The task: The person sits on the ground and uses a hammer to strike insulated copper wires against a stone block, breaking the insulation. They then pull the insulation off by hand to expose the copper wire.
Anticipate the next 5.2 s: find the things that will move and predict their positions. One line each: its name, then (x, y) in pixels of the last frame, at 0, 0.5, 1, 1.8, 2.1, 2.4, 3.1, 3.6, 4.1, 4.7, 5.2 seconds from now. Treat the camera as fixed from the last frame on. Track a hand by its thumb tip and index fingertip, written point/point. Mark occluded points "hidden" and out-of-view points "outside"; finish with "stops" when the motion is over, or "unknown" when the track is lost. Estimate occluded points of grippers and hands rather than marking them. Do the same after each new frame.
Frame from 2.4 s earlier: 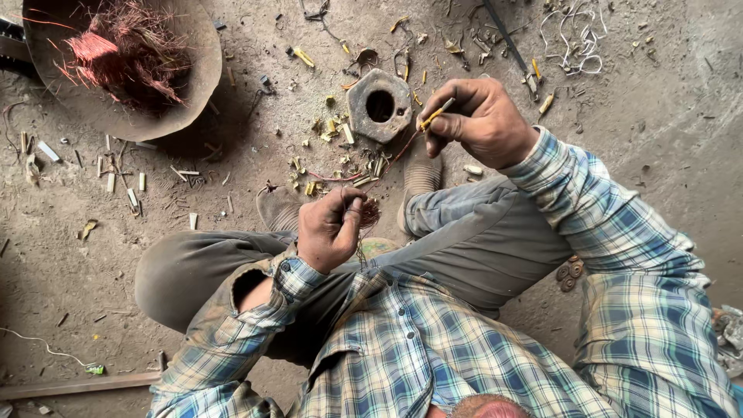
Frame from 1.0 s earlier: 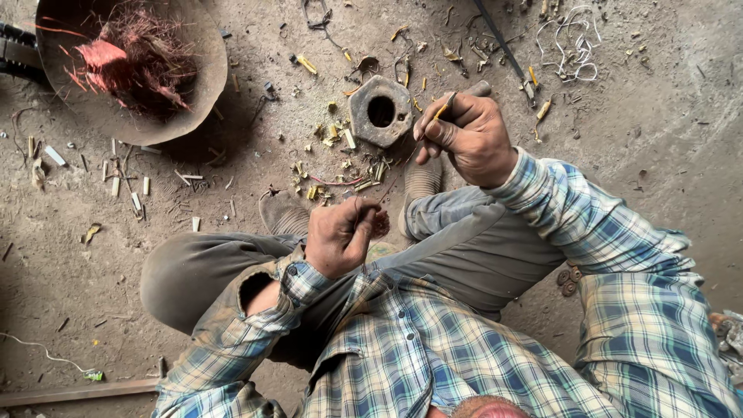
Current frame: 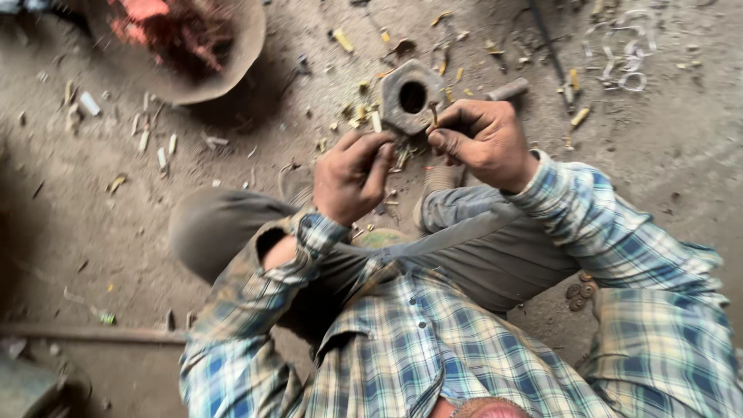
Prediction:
copper wire strands with yellow insulation: (427, 125) (403, 154) (406, 159) (423, 145) (420, 123) (427, 120) (403, 131) (403, 137) (402, 141) stops
metal hammer with dark handle: (509, 92) (509, 92) (509, 92) (509, 92) (509, 92) (509, 92) (503, 132) (491, 127) (437, 87) stops
left hand: (386, 149)/(386, 134) (396, 155)/(394, 146) (377, 150)/(379, 148) (389, 155)/(394, 139) (385, 140)/(388, 130) (386, 134)/(392, 123) (378, 141)/(378, 140) (377, 146)/(378, 146) (377, 148)/(376, 148) stops
right hand: (433, 138)/(434, 137) (414, 161)/(411, 150) (430, 161)/(429, 158) (457, 95)/(451, 100) (465, 76)/(461, 77) (460, 86)/(456, 78) (498, 163)/(517, 145) (484, 162)/(491, 152) (457, 122)/(457, 115) (452, 124)/(459, 106) (458, 134)/(455, 113)

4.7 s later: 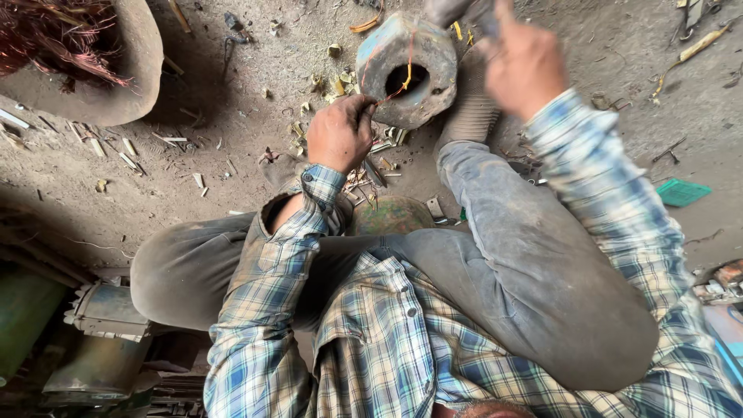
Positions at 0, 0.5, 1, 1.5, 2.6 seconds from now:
copper wire strands with yellow insulation: (405, 85) (407, 90) (409, 91) (407, 148) hidden
metal hammer with dark handle: (455, 10) (455, 17) outside (518, 22) (518, 22)
left hand: (370, 109)/(370, 103) (372, 110)/(372, 105) (372, 112)/(373, 107) (385, 158)/(390, 150) (362, 208)/(327, 137)
right hand: (483, 39)/outside (493, 60)/(488, 23) (526, 39)/outside (444, 137)/(429, 130) (404, 144)/(378, 129)

